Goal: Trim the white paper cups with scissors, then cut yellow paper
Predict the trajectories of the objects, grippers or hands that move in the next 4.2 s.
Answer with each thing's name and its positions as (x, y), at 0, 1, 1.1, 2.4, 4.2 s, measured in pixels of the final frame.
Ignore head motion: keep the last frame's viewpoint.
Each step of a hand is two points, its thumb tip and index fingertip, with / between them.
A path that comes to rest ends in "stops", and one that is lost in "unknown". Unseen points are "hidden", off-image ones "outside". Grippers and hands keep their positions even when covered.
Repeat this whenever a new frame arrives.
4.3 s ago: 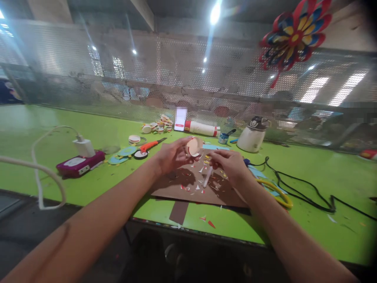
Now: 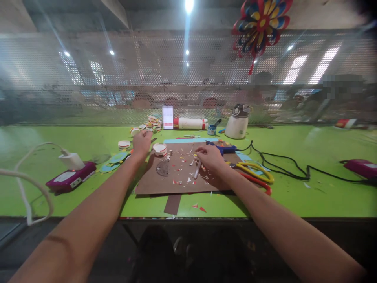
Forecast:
white paper disc with red trim: (160, 148) (162, 151) (163, 151) (182, 148) (168, 144)
left hand: (150, 132)/(152, 134) (160, 147)/(163, 133) (160, 149)/(164, 134) (183, 156)/(185, 135) (171, 150)/(168, 134)
right hand: (194, 152)/(194, 150) (195, 151)/(196, 148) (195, 151)/(196, 148) (187, 159)/(184, 141) (205, 140)/(206, 137)

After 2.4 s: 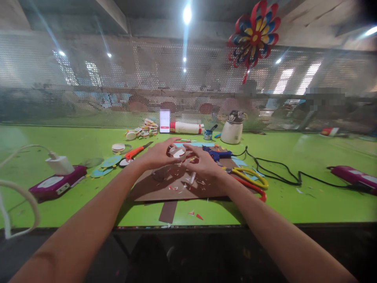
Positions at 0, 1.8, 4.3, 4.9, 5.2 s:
white paper disc with red trim: (178, 153) (164, 148) (181, 164) stops
brown paper sheet: (180, 181) (180, 181) (185, 175) (186, 166) (188, 167)
left hand: (180, 161)/(182, 140) (168, 154)/(164, 138) (139, 198)/(150, 196) unknown
right hand: (183, 164)/(181, 146) (201, 145)/(203, 142) (223, 195)/(221, 198) (224, 185)/(219, 186) (224, 183)/(222, 186)

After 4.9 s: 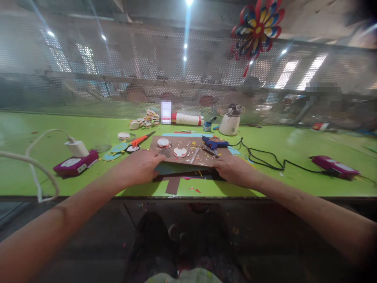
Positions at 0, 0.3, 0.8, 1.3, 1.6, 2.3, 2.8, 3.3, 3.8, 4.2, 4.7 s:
brown paper sheet: (187, 153) (189, 153) (189, 156) (191, 150) (194, 145) (194, 145) (195, 146) (187, 155) (188, 156) (188, 153) (203, 140)
red and yellow handled scissors: (217, 155) (217, 155) (217, 155) (217, 155) (217, 155) (217, 155) (229, 157) (231, 163) (240, 168) (283, 174) (279, 174)
stack of colored paper sheets: (186, 134) (186, 134) (188, 135) (190, 136) (191, 137) (193, 135) (185, 135) (186, 134) (189, 135) (189, 134) (197, 140)
right hand: (219, 168)/(215, 170) (220, 167)/(218, 170) (228, 182)/(223, 182) (227, 162)/(223, 164) (229, 154)/(226, 158) (227, 155)/(221, 155) (232, 159)/(227, 155) (248, 172)/(237, 161) (259, 169)/(247, 163) (307, 172)/(286, 172) (308, 168)/(289, 165)

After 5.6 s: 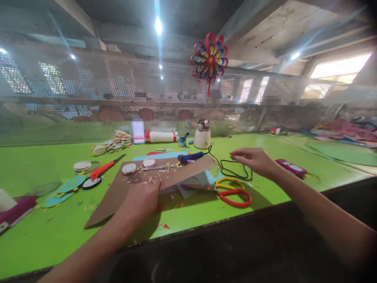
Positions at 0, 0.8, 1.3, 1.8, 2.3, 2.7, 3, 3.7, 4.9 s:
brown paper sheet: (150, 179) (167, 183) stops
stack of colored paper sheets: (158, 156) (171, 155) (177, 153) (178, 158) (178, 156) (179, 157) (179, 154) (179, 157) (179, 158)
left hand: (151, 195)/(158, 182) (161, 156)/(162, 149) (167, 153)/(169, 154) (164, 156)/(163, 162) (165, 159)/(165, 163) (166, 158)/(167, 161) (169, 157)/(177, 149) (167, 163)/(169, 164) (166, 159)/(170, 161)
right hand: (232, 158)/(226, 157) (189, 153)/(188, 153) (190, 152)/(189, 155) (191, 168)/(185, 169) (195, 152)/(192, 154) (189, 153)/(189, 153) (188, 152)/(189, 155) (198, 155)/(196, 158) (197, 153)/(199, 156)

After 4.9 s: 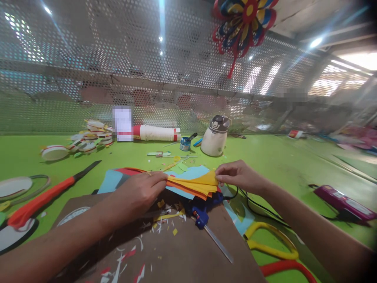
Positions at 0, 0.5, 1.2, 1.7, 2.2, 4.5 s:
yellow paper sheet: (199, 181) (198, 176) (198, 178) (204, 171) (195, 176) outside
stack of colored paper sheets: (184, 185) (184, 185) (184, 185) (182, 174) (176, 185) (20, 280)
left hand: (160, 188)/(167, 188) (160, 189)/(167, 189) (161, 191)/(167, 188) (165, 176)/(181, 163) (167, 179)/(178, 177) unknown
right hand: (215, 179)/(216, 181) (216, 175)/(214, 177) (210, 179)/(215, 186) (211, 175)/(216, 182) (207, 169)/(215, 178) (235, 197)/(229, 204)

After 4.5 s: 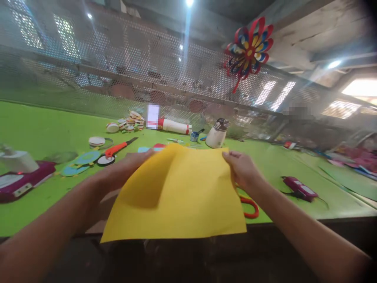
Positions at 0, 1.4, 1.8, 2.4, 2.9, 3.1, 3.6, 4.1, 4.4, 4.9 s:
brown paper sheet: (103, 214) (103, 214) (158, 178) (158, 173) (172, 177) (174, 177) (169, 178) (197, 180) stops
yellow paper sheet: (180, 197) hidden hidden (195, 206) (220, 249) (210, 259) (200, 239) (182, 227) (177, 181) (174, 169)
stack of colored paper sheets: (150, 149) (170, 151) (168, 149) (165, 146) (165, 146) (165, 146) (165, 146) (165, 146) hidden hidden
right hand: (219, 149)/(216, 154) (202, 159)/(201, 157) (208, 148)/(205, 146) (204, 150)/(202, 147) (204, 160)/(203, 155) (205, 159)/(204, 154) (204, 171)/(200, 167) (224, 173)/(210, 179) (228, 190)/(205, 167) (208, 157)/(204, 157)

